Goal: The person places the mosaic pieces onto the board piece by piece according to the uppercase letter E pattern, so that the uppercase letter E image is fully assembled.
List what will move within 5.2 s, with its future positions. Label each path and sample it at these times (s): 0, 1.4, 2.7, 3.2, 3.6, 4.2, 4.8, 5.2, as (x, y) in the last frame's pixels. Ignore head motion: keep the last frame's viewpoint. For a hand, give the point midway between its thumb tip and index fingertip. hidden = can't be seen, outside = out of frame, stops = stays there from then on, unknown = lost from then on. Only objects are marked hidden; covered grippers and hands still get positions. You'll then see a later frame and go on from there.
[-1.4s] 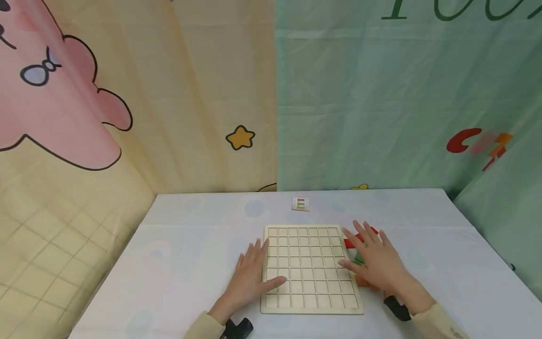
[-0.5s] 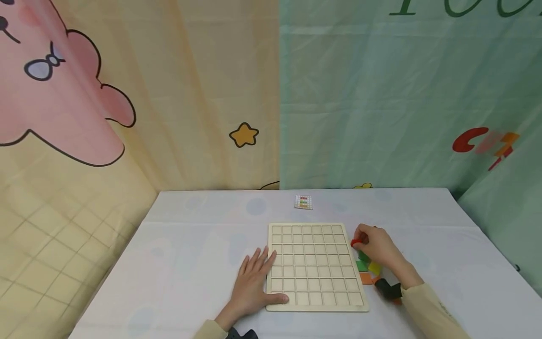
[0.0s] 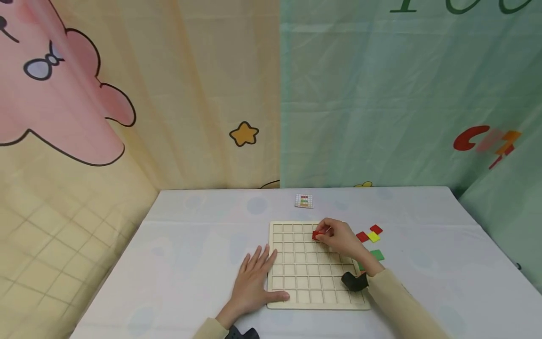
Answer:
red square tile: (318, 234) (299, 237) stops
red square tile: (362, 236) (362, 236) (361, 238) (348, 230) (315, 238) (309, 237) stops
right hand: (316, 237) (303, 242) (357, 244) (343, 235) (313, 238) (308, 238) (314, 243) (348, 232)

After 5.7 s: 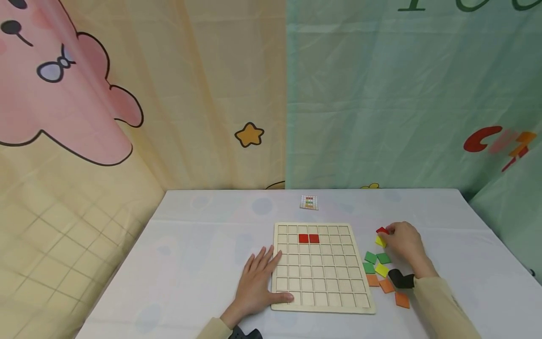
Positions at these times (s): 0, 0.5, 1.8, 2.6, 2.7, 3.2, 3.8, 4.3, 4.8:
red square tile: (382, 231) (371, 227) (324, 238) stops
yellow square tile: (380, 242) (380, 242) (380, 242) (382, 241) (382, 241) (383, 241) (370, 237) (314, 247) (304, 248)
right hand: (385, 237) (368, 233) (324, 239) (347, 238) (357, 238) (380, 245) (365, 240) (313, 250) (305, 248)

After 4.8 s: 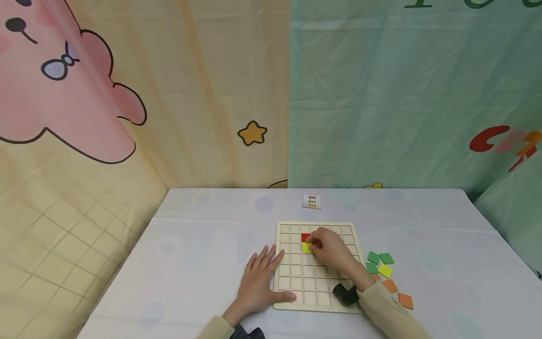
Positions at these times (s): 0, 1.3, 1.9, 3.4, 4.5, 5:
green square tile: (373, 257) (373, 256) (373, 248) (308, 259) stops
right hand: (307, 248) (370, 259) (367, 253) (308, 262) (371, 267) (368, 261)

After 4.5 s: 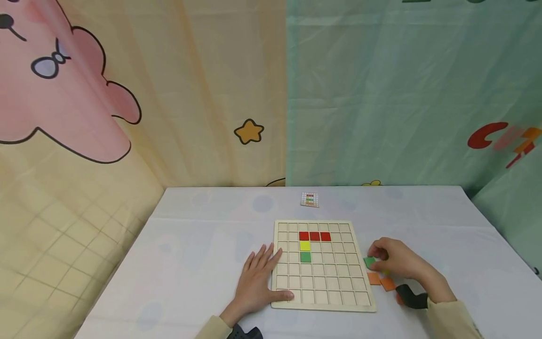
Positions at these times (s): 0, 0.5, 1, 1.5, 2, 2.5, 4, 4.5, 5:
green square tile: (370, 262) (368, 257) (320, 259) stops
green square tile: (388, 255) (388, 255) (388, 255) (388, 255) (388, 255) hidden (378, 255) (371, 247) (337, 261)
right hand: (369, 265) (366, 260) (320, 260) (316, 260) (323, 263) (376, 245) (377, 259) (369, 247) (335, 261)

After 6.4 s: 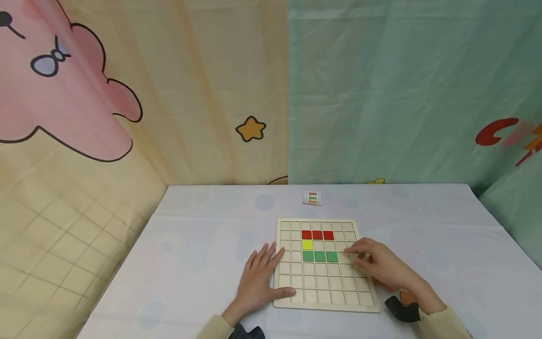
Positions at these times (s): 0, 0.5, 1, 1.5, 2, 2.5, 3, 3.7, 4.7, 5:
yellow square tile: (390, 268) (387, 267) (383, 261) (352, 253) (310, 268) stops
orange square tile: (378, 279) (378, 279) (378, 279) (378, 279) (378, 279) (378, 279) (378, 279) hidden (378, 271) (376, 266)
right hand: (348, 258) (384, 269) (382, 267) (351, 258) (308, 267) (310, 273) (320, 286) (365, 273) (373, 273) (371, 268)

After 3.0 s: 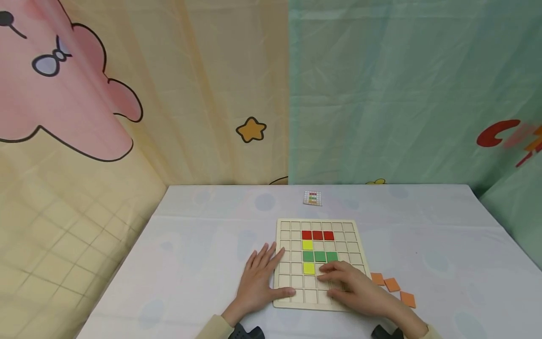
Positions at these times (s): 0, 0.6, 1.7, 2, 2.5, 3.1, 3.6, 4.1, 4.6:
orange square tile: (378, 279) hidden (378, 272) (376, 266) (352, 270) (309, 282) stops
right hand: (320, 287) (366, 274) (373, 273) (371, 269) (347, 274) (306, 284) (309, 287) (323, 295) (382, 273)

